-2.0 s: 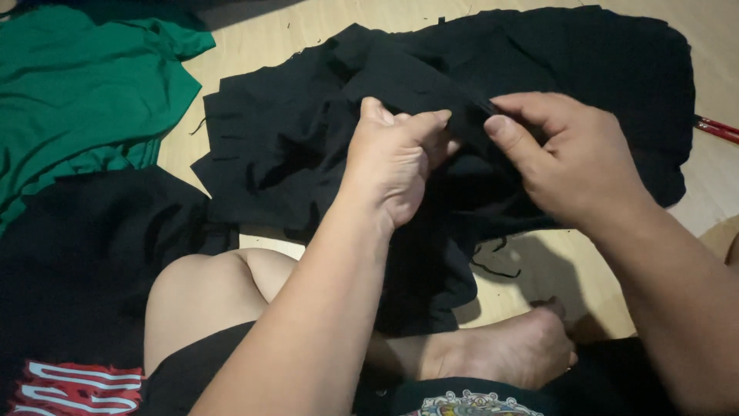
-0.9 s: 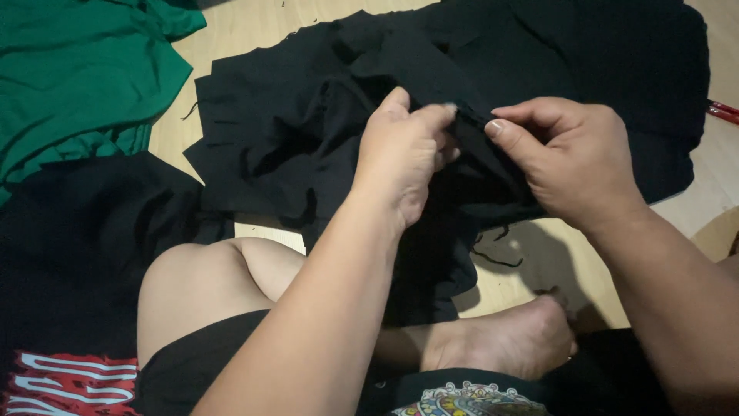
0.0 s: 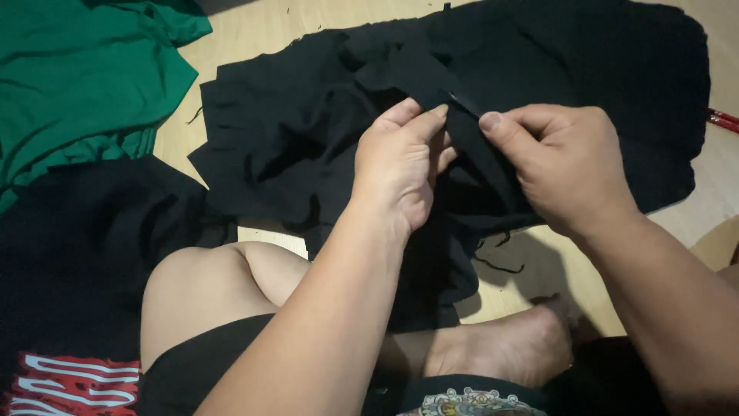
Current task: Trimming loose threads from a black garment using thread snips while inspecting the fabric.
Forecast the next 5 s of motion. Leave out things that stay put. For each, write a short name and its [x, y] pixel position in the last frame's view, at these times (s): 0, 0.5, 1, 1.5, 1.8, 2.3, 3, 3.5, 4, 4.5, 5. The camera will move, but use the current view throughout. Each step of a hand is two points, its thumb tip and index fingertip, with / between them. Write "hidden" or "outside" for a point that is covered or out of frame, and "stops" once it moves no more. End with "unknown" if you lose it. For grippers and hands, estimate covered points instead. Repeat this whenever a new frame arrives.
black thread snips: [471, 109] [472, 119] [471, 113] [473, 117] [475, 118] [485, 116] [491, 99] [500, 123] [478, 154] [482, 167] [476, 182]
black garment: [445, 173] [447, 173] [449, 173] [448, 177] [450, 181] [452, 184] [448, 183] [453, 178] [453, 178] [439, 150] [428, 184]
left hand: [452, 107]/[434, 118] [444, 101]/[409, 128] [453, 110]/[419, 129] [445, 101]/[410, 126] [456, 105]/[422, 131] [456, 108]/[427, 129] [456, 132]/[428, 141] [436, 119]/[428, 139] [423, 115]/[421, 142] [459, 159]/[423, 185] [384, 120]/[356, 120]
right hand: [486, 122]/[479, 133] [488, 129]/[484, 145] [484, 123]/[485, 129] [488, 127]/[495, 129] [484, 123]/[493, 129] [496, 120]/[492, 140] [470, 114]/[470, 126] [480, 142]/[476, 136] [476, 167]/[460, 154] [459, 180]/[467, 171] [447, 193]/[467, 188]

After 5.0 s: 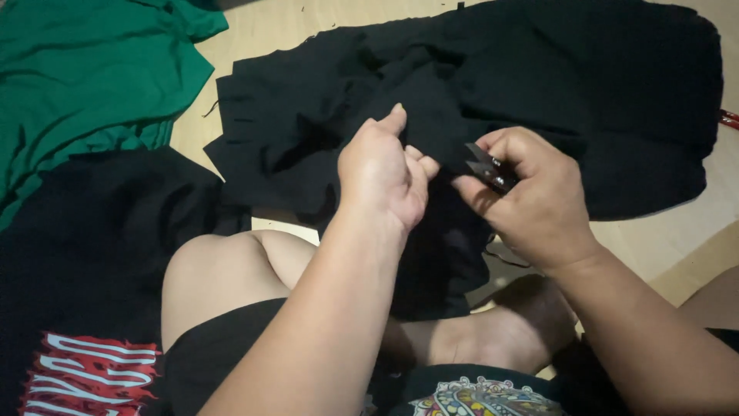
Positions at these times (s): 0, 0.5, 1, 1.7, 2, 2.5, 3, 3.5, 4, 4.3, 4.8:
black thread snips: [492, 171] [522, 140] [550, 127] [541, 125] [516, 137] [503, 140] [520, 156] [536, 118] [528, 174] [491, 149] [528, 142]
black garment: [443, 173] [441, 171] [444, 173] [439, 138] [433, 144] [451, 171] [454, 174] [445, 136] [448, 180] [463, 192] [445, 180]
left hand: [402, 110]/[372, 111] [371, 78]/[390, 106] [362, 102]/[361, 93] [481, 167]/[479, 169] [470, 127]/[471, 173] [426, 129]/[423, 154] [403, 117]/[412, 121] [490, 145]/[475, 159] [418, 99]/[419, 109] [489, 148]/[463, 145] [359, 87]/[365, 107]
right hand: [462, 182]/[482, 176] [529, 170]/[522, 147] [540, 146]/[536, 132] [503, 122]/[483, 123] [490, 155]/[477, 146] [479, 160]/[466, 158] [500, 155]/[496, 156] [497, 140]/[491, 148] [498, 187]/[521, 174] [458, 156]/[457, 168] [482, 167]/[499, 122]

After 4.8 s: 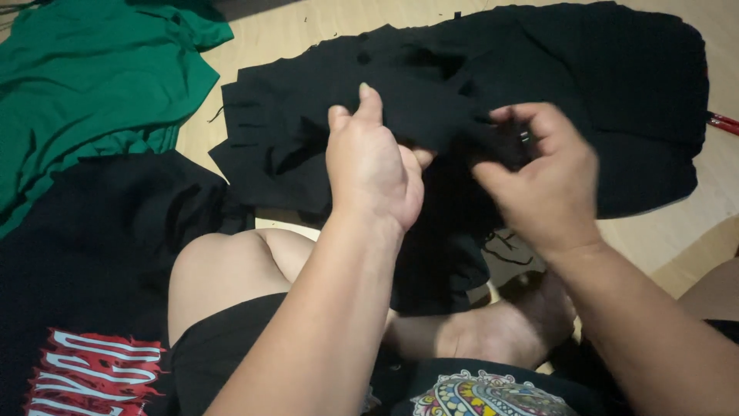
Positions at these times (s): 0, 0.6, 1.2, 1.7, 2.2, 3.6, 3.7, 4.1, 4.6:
black thread snips: [523, 136] [533, 120] [555, 124] [546, 135] [537, 129] [558, 122] [541, 119] [577, 110] [512, 135]
black garment: [445, 173] [446, 164] [444, 157] [456, 149] [472, 152] [483, 138] [480, 135] [474, 144] [437, 156]
left hand: [363, 85]/[368, 104] [398, 81]/[357, 71] [375, 73]/[373, 95] [453, 97]/[455, 120] [460, 109]/[457, 136] [470, 93]/[489, 117] [458, 75]/[474, 113] [463, 63]/[457, 138] [378, 156]/[292, 60]
right hand: [480, 160]/[495, 117] [513, 154]/[529, 126] [524, 136]/[524, 117] [497, 159]/[500, 132] [512, 145]/[507, 126] [548, 142]/[528, 102] [542, 138]/[521, 114] [562, 134]/[542, 101] [460, 159]/[496, 86]

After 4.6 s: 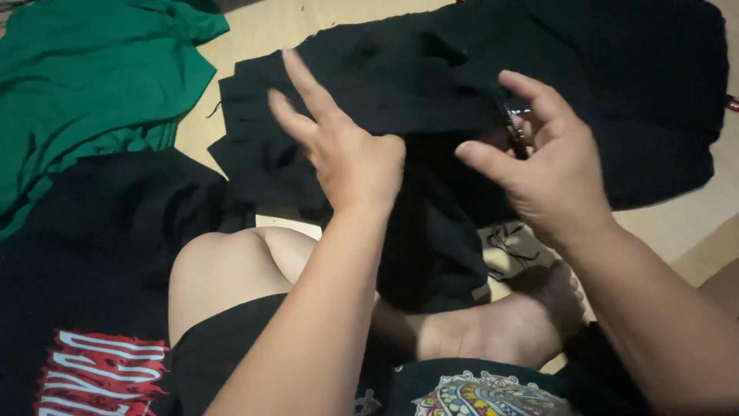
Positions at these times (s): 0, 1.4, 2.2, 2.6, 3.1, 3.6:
black thread snips: [515, 127] [529, 98] [634, 48] [683, 24] [570, 72] hidden
black garment: [436, 150] [486, 158] [527, 110] [571, 127] [530, 131] [483, 121]
left hand: [376, 151]/[284, 53] [474, 100]/[468, 96] [469, 80]/[480, 67] [487, 187]/[453, 138] [490, 176]/[493, 125] [366, 25]/[375, 25]
right hand: [460, 154]/[498, 75] [481, 119]/[490, 114] [557, 95]/[566, 88] [651, 48]/[665, 27] [520, 104]/[525, 90] [551, 114]/[596, 37]

